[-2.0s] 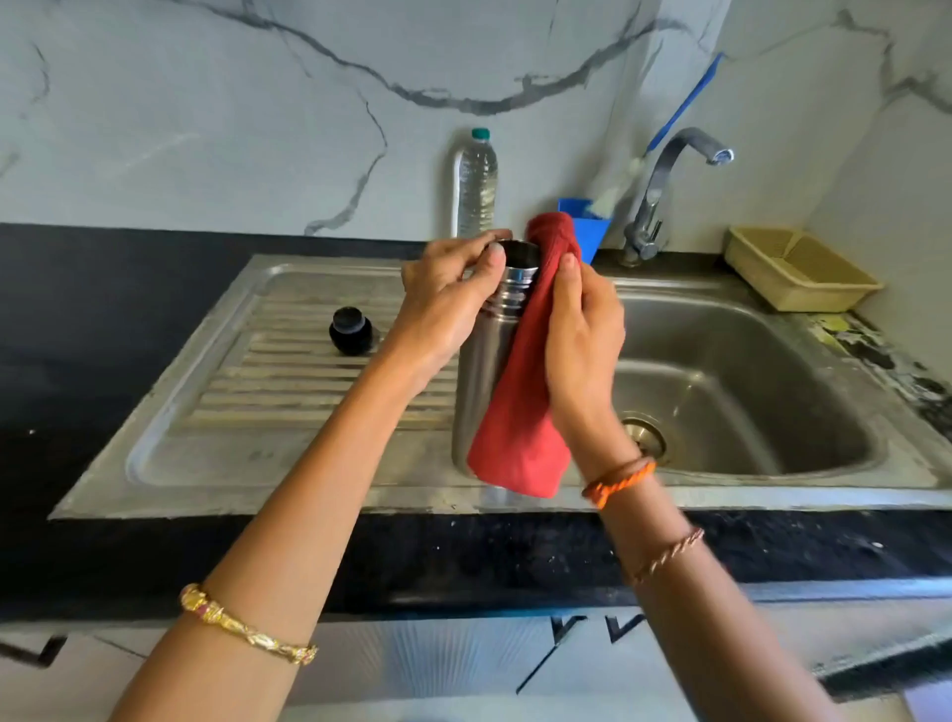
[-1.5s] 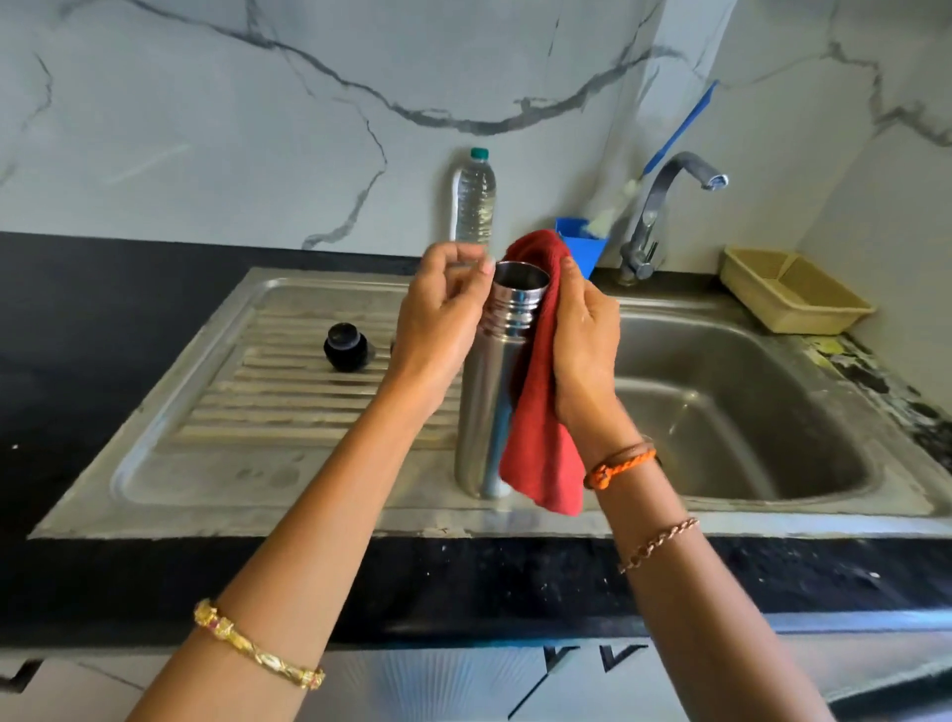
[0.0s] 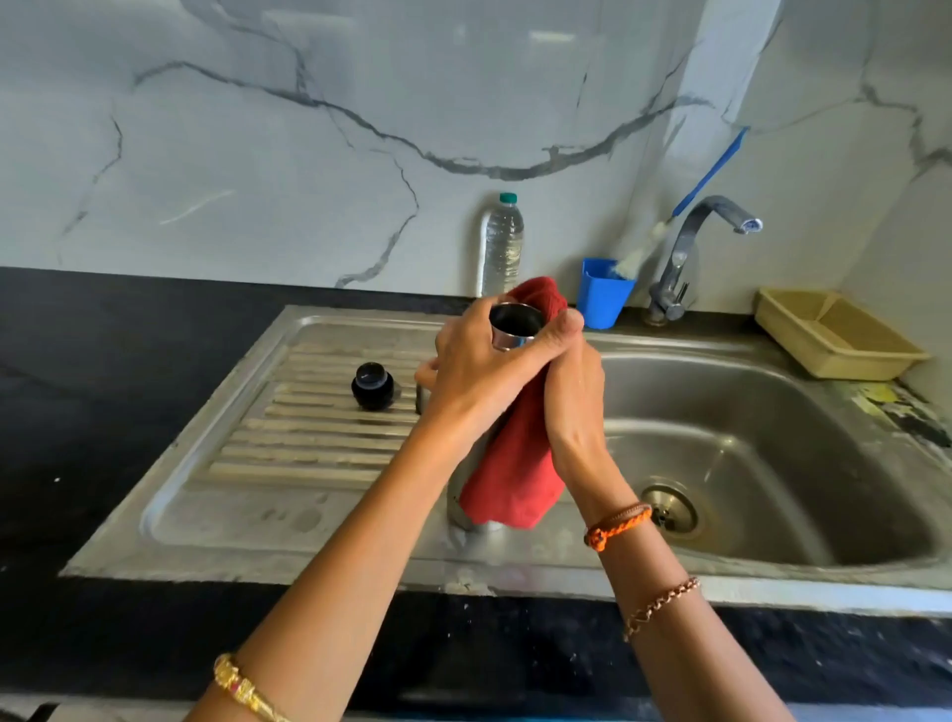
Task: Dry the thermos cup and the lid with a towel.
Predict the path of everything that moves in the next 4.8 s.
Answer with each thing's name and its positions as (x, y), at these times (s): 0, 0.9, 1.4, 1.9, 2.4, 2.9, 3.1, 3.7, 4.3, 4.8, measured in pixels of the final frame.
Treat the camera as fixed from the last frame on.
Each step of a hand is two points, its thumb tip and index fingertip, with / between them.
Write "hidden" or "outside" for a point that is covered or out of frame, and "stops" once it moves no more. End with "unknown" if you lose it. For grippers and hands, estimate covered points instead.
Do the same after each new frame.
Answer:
stainless steel thermos flask: (485, 424) (494, 357) (480, 310) (506, 355) (515, 350) (382, 326) (270, 380) (197, 345) (425, 352) (425, 352)
red towel: (521, 432) (519, 487) (536, 504) (552, 518) (540, 489) (521, 485) (489, 478) (417, 444) (431, 433) (465, 470)
black thermos stopper lid: (373, 387) (373, 387) (373, 387) (373, 387) (373, 387) (373, 387) (373, 387) (373, 387) (357, 365) (351, 357)
left hand: (597, 316)/(547, 316) (524, 241)/(497, 229) (401, 206)/(385, 201) (460, 259)/(442, 245) (501, 261)/(492, 250) (349, 185)/(332, 189) (297, 250)/(275, 249) (259, 230)/(230, 229) (356, 313)/(358, 276) (383, 368)/(361, 350)
right hand: (560, 304)/(513, 310) (533, 355)/(498, 366) unknown

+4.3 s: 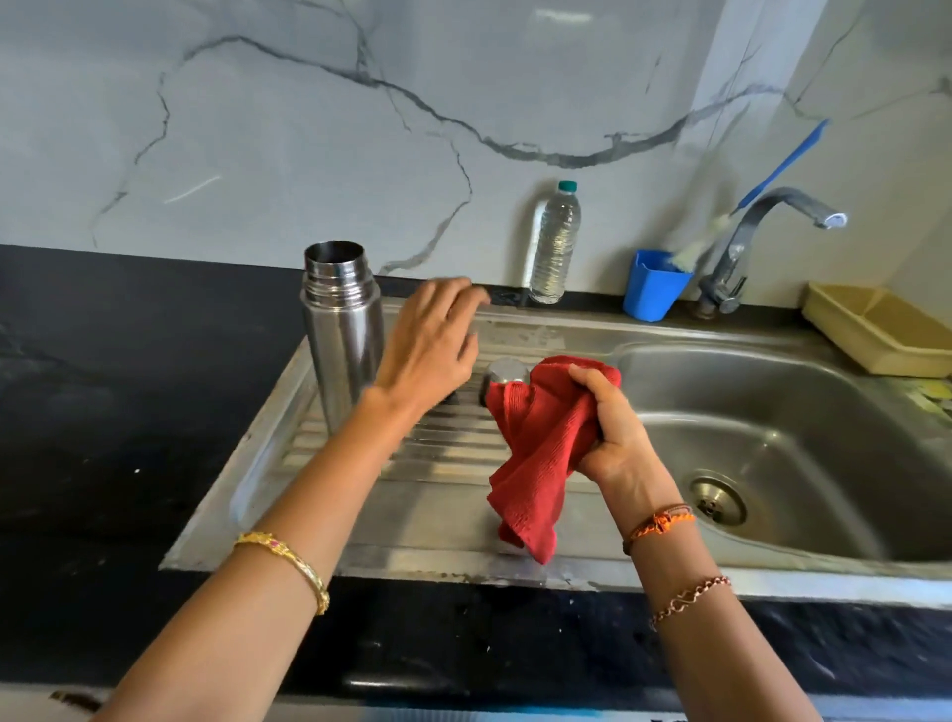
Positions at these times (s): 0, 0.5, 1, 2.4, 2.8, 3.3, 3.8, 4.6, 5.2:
red towel: (543, 447) (575, 485) (721, 372) (818, 351) (780, 401) (782, 442) (766, 425) (750, 441) (762, 405)
black thermos stopper lid: (505, 377) (466, 369) (693, 338) (842, 345) (828, 320) (824, 345) (831, 332) (828, 336) (829, 324)
left hand: (473, 325)/(480, 289) (470, 377)/(447, 359) (655, 332)/(638, 313) (781, 324)/(798, 330) (781, 313)/(789, 300) (812, 350)/(793, 324) (814, 334)/(814, 304) (789, 345)/(791, 317) (773, 330)/(792, 305)
right hand: (558, 368)/(541, 378) (587, 406)/(572, 413) (781, 283)/(750, 280) (806, 343)/(796, 319) (801, 297)/(776, 287) (788, 319)/(768, 319) (789, 309)/(774, 313) (782, 328)/(751, 334) (800, 300)/(767, 308)

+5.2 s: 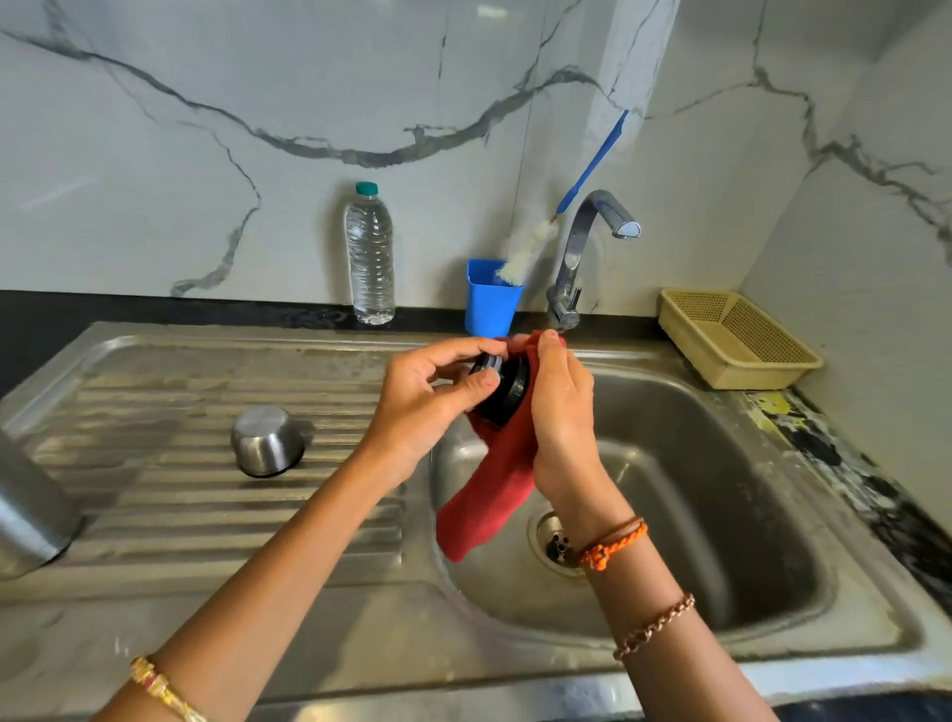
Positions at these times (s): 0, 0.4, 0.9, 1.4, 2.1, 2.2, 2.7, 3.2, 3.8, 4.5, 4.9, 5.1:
red towel: (498, 469) (494, 509) (492, 486) (502, 509) (488, 439) (489, 469) (531, 507) (551, 487) (523, 554) (415, 504) (376, 481) (373, 487)
black thermos stopper lid: (501, 384) (515, 417) (510, 400) (484, 404) (472, 381) (466, 387) (473, 357) (502, 400) (431, 401) (180, 471) (189, 477) (180, 484)
left hand: (499, 376)/(506, 347) (507, 392)/(518, 370) (513, 385)/(511, 355) (491, 379)/(482, 364) (487, 390)/(483, 350) (486, 398)/(480, 354) (496, 363)/(468, 322) (522, 436)/(517, 357) (435, 430)/(441, 368) (208, 471)/(151, 442) (214, 491)/(147, 468) (197, 502)/(125, 473)
right hand: (540, 334)/(501, 345) (532, 380)/(518, 393) (540, 379)/(520, 383) (520, 395)/(506, 402) (521, 359)/(505, 334) (518, 348)/(493, 349) (516, 352)/(505, 400) (513, 348)/(508, 374) (481, 392)/(474, 426) (420, 374)/(389, 411) (380, 348)/(353, 383) (379, 350)/(354, 387)

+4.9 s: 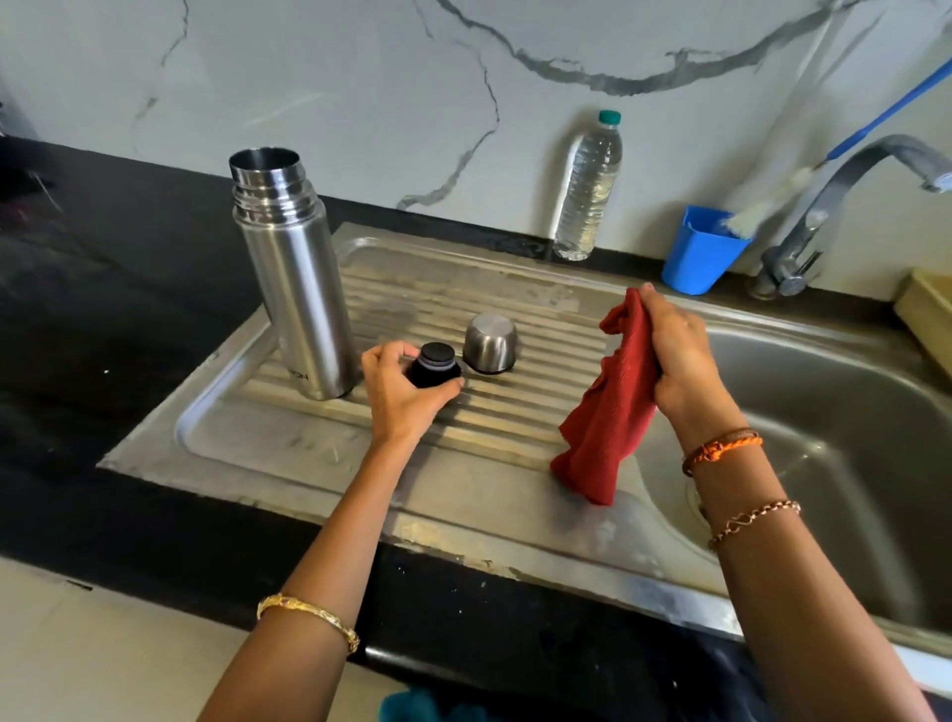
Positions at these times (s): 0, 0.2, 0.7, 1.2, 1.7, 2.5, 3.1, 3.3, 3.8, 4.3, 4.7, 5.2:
red towel: (613, 402) (609, 406) (626, 434) (677, 432) (752, 417) (856, 389) (766, 413) (782, 353) (784, 392) (780, 413) (796, 372) (773, 394)
black thermos stopper lid: (434, 368) (426, 372) (414, 394) stops
small steel thermos cup: (489, 342) (489, 342) (481, 364) (539, 333) (742, 369) (799, 377) (786, 348) (752, 339) (801, 339) (792, 342) (794, 313) (781, 343)
left hand: (461, 382)/(421, 351) (448, 387)/(403, 352) (503, 373)/(462, 323) (568, 353)/(516, 301) (788, 408)/(760, 318) (808, 343)/(784, 333) (797, 299)/(794, 317) (769, 304)/(767, 328) (812, 296)/(805, 294) (792, 365)/(818, 339) (775, 339)/(799, 299) (783, 322)/(798, 290)
right hand: (641, 283)/(612, 311) (639, 285)/(613, 314) (674, 315)/(634, 352) (691, 372)/(695, 356) (804, 332)/(761, 338) (877, 307)/(832, 284) (841, 299)/(795, 283) (770, 351)/(772, 306) (869, 324)/(837, 302) (856, 330)/(823, 317) (840, 302)/(819, 282) (851, 317)/(836, 294)

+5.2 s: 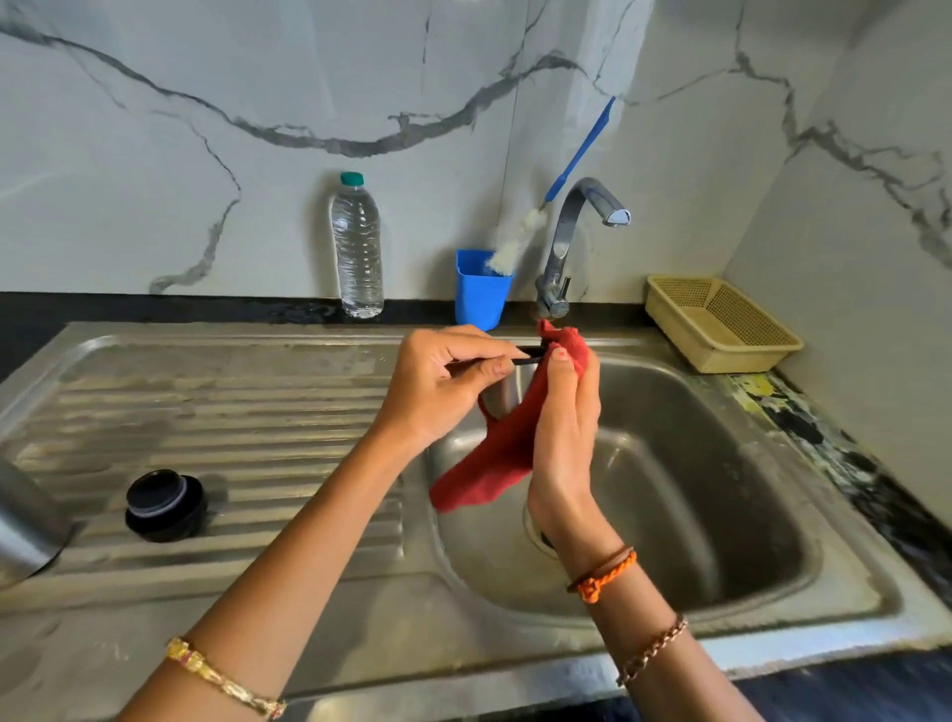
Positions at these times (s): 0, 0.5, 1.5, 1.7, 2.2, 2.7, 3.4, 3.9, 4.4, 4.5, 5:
red towel: (513, 432) (506, 438) (515, 427) (517, 472) (506, 474) (533, 493) (503, 446) (509, 462) (507, 381) (525, 460) (503, 462)
small steel thermos cup: (509, 380) (510, 369) (509, 386) (519, 377) (530, 386) (510, 400) (515, 381) (522, 380) (484, 374) (492, 373) (512, 385)
left hand: (506, 359)/(511, 326) (527, 355)/(528, 326) (498, 363)/(518, 334) (484, 363)/(503, 337) (496, 385)/(503, 385) (497, 384)/(512, 362) (479, 379)/(504, 352) (482, 379)/(497, 357) (498, 390)/(507, 373) (498, 402)/(521, 379) (492, 389)/(501, 379)
right hand: (554, 346)/(542, 324) (553, 342)/(539, 320) (544, 344)/(526, 326) (541, 331)/(518, 331) (551, 349)/(525, 361) (535, 342)/(520, 351) (537, 338)/(509, 351) (536, 332)/(512, 341) (499, 364)/(496, 333) (503, 339)/(494, 346) (539, 352)/(532, 343)

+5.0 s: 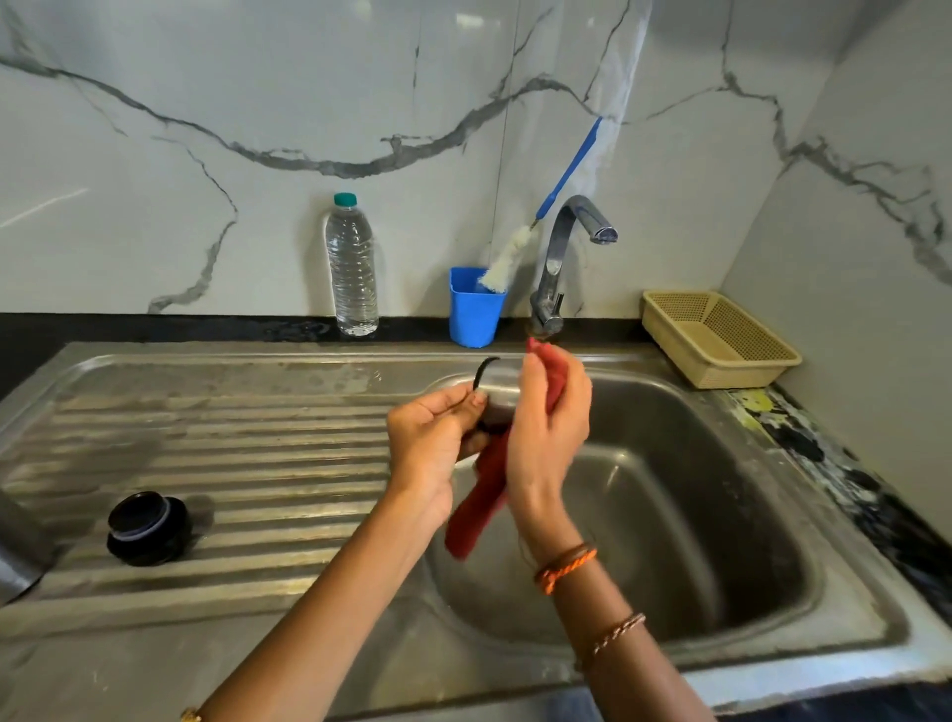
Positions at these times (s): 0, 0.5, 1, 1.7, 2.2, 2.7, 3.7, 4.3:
red towel: (491, 469) (503, 471) (512, 464) (474, 495) (397, 554) (401, 500) (708, 418) (756, 297)
small steel thermos cup: (500, 392) (514, 383) (511, 381) (458, 413) (295, 434) (238, 487) (209, 530) hidden
left hand: (483, 395)/(491, 385) (489, 386)/(493, 362) (483, 385)/(493, 352) (444, 420)/(447, 400) (293, 430)/(298, 407) (203, 566)/(238, 528) (560, 479)/(557, 463) (676, 346)/(671, 333)
right hand: (529, 359)/(522, 349) (540, 330)/(514, 340) (517, 322)/(491, 337) (483, 361)/(467, 378) (393, 411)/(350, 474) (440, 389)/(381, 433) (804, 374)/(769, 373) (751, 247)/(775, 220)

